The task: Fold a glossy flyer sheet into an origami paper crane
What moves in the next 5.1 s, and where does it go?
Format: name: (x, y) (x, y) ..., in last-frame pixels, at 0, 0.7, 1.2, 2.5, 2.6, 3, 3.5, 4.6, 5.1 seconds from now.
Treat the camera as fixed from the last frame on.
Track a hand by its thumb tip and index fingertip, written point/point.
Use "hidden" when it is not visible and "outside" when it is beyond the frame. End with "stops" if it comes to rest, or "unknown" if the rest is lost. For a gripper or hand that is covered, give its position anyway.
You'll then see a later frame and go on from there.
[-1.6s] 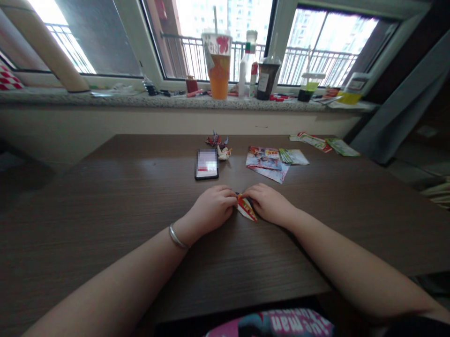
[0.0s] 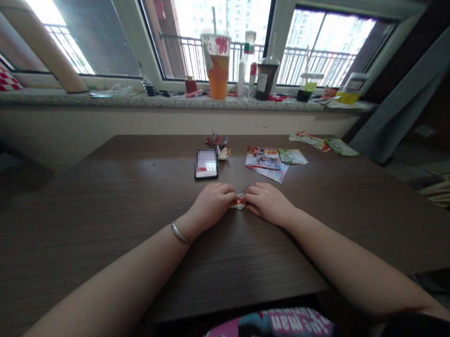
left hand: (234, 201)/(235, 201) (235, 204)/(233, 205) (235, 203)/(233, 206) (237, 199)/(230, 201) (237, 199)/(230, 201) (236, 198)/(231, 200) (234, 204)/(239, 203) (239, 207)/(239, 207) (233, 209)/(228, 211)

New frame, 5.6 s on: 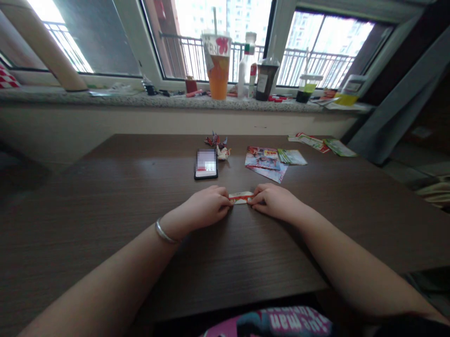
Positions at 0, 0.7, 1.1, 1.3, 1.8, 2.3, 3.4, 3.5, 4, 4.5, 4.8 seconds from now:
left hand: (230, 207)/(230, 210) (235, 209)/(234, 209) (236, 209)/(233, 210) (237, 209)/(241, 201) (237, 208)/(238, 207) (235, 207)/(240, 199) (237, 202)/(237, 202) (237, 202)/(238, 201) (236, 202)/(238, 198) (238, 205)/(237, 202) (238, 207)/(238, 204)
right hand: (254, 207)/(249, 207) (250, 205)/(253, 205) (248, 204)/(243, 200) (248, 205)/(244, 200) (249, 203)/(245, 204) (247, 206)/(245, 207) (248, 198)/(244, 200) (247, 198)/(243, 200) (246, 196)/(245, 197) (248, 203)/(246, 201) (249, 206)/(247, 202)

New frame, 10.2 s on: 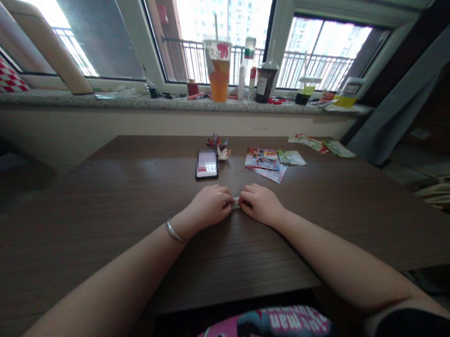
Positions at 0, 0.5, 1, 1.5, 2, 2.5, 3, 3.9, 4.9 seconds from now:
left hand: (229, 205)/(234, 205) (230, 205)/(235, 206) (231, 205)/(234, 206) (236, 211)/(236, 211) (239, 212)/(243, 205) (237, 213)/(241, 207) stops
right hand: (241, 202)/(243, 204) (241, 203)/(243, 204) (240, 204)/(241, 206) (245, 202)/(245, 204) (243, 205)/(244, 204) (243, 209)/(244, 203) (245, 208)/(240, 207) (243, 212)/(243, 210) (245, 207)/(245, 207)

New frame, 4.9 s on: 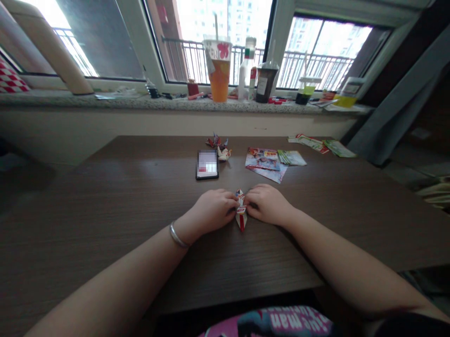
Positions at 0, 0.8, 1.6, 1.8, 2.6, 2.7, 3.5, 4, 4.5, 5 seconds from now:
left hand: (236, 211)/(239, 209) (237, 207)/(234, 207) (238, 206)/(239, 205) (238, 203)/(235, 205) (238, 201)/(234, 197) (238, 201)/(236, 197) (237, 202)/(235, 201) (236, 201)/(234, 202) (237, 202)/(240, 192) (236, 203)/(239, 193)
right hand: (246, 208)/(246, 207) (244, 207)/(246, 205) (244, 204)/(246, 205) (244, 200)/(248, 203) (243, 201)/(246, 200) (242, 201)/(245, 201) (240, 202)/(241, 201) (240, 203)/(240, 197) stops

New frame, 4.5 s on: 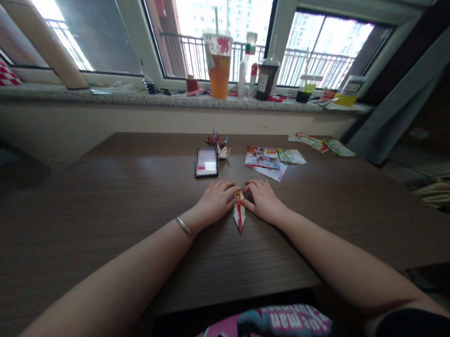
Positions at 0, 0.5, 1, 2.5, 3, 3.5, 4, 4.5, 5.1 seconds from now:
left hand: (238, 200)/(241, 190) (237, 201)/(240, 191) (239, 206)/(234, 198) (241, 213)/(240, 210) (239, 210)/(241, 210) (238, 205)/(240, 209) (238, 203)/(241, 205) (237, 202)/(237, 202) (237, 202)/(236, 204)
right hand: (241, 201)/(244, 194) (242, 201)/(243, 194) (242, 204)/(240, 199) (251, 204)/(246, 207) (247, 201)/(245, 200) stops

